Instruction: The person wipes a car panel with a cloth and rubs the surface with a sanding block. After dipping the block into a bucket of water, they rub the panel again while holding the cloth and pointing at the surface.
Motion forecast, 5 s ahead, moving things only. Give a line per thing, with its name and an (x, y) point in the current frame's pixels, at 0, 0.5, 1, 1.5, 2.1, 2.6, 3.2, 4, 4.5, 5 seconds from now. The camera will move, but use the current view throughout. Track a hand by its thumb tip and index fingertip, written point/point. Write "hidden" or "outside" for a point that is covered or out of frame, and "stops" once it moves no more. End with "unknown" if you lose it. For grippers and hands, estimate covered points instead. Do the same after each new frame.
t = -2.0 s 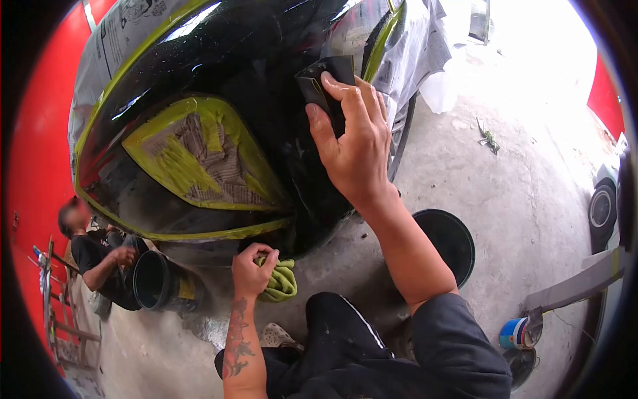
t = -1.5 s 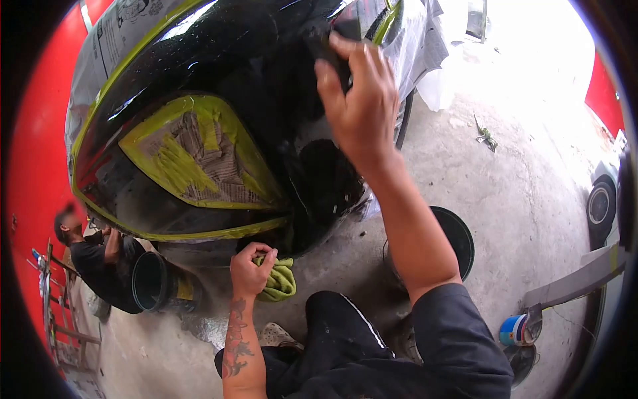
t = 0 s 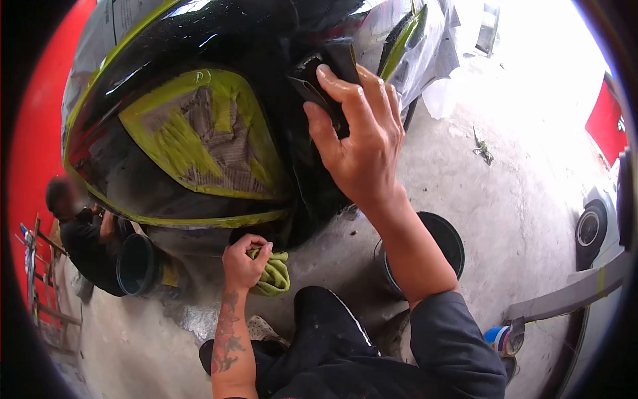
black sanding block with sandpaper: (327, 80) (351, 37) (357, 29) (315, 41) (343, 45) (343, 88) (365, 33) (334, 40) (343, 145) (425, 257)
right hand: (313, 105)/(320, 76) (334, 51)/(352, 27) (339, 43)/(358, 23) (298, 64)/(315, 33) (324, 58)/(342, 35) (326, 104)/(343, 78) (355, 42)/(371, 24) (322, 42)/(339, 15) (335, 163)/(340, 117) (424, 255)/(425, 247)

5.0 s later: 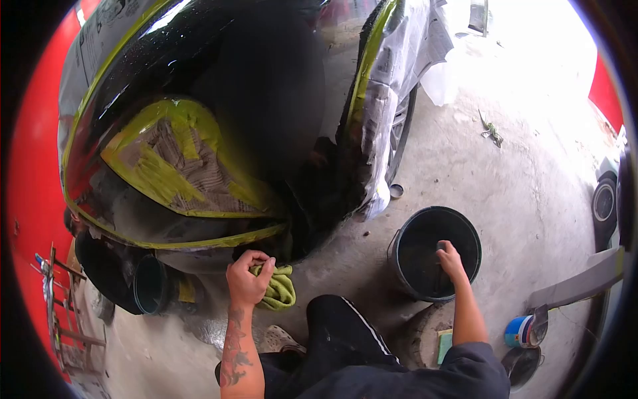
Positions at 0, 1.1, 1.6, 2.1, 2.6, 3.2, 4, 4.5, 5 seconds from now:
black sanding block with sandpaper: (440, 253) (279, 124) (244, 92) (232, 95) (281, 141) (244, 73) (268, 96) (278, 114) (240, 75)
right hand: (439, 252)/(439, 243) (283, 153)/(257, 124) (259, 124)/(219, 103) (247, 118)/(205, 101) (285, 150)/(260, 135) (262, 107)/(226, 82) (272, 127)/(247, 102) (278, 132)/(256, 110) (249, 105)/(217, 81)

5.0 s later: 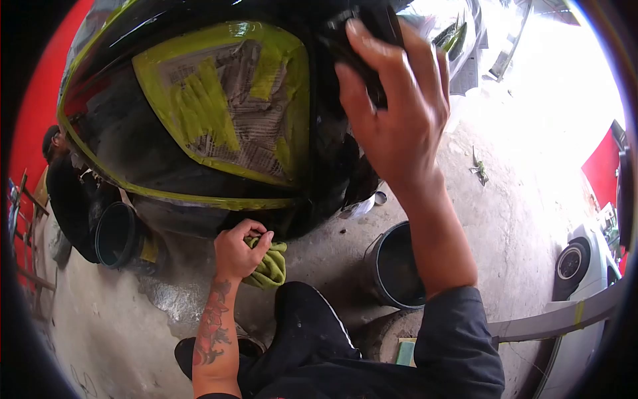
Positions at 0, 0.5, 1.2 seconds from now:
black sanding block with sandpaper: (363, 42) (345, 43) (346, 114)
right hand: (347, 71)/(347, 35) (341, 77)/(334, 48) (343, 128)/(330, 107)

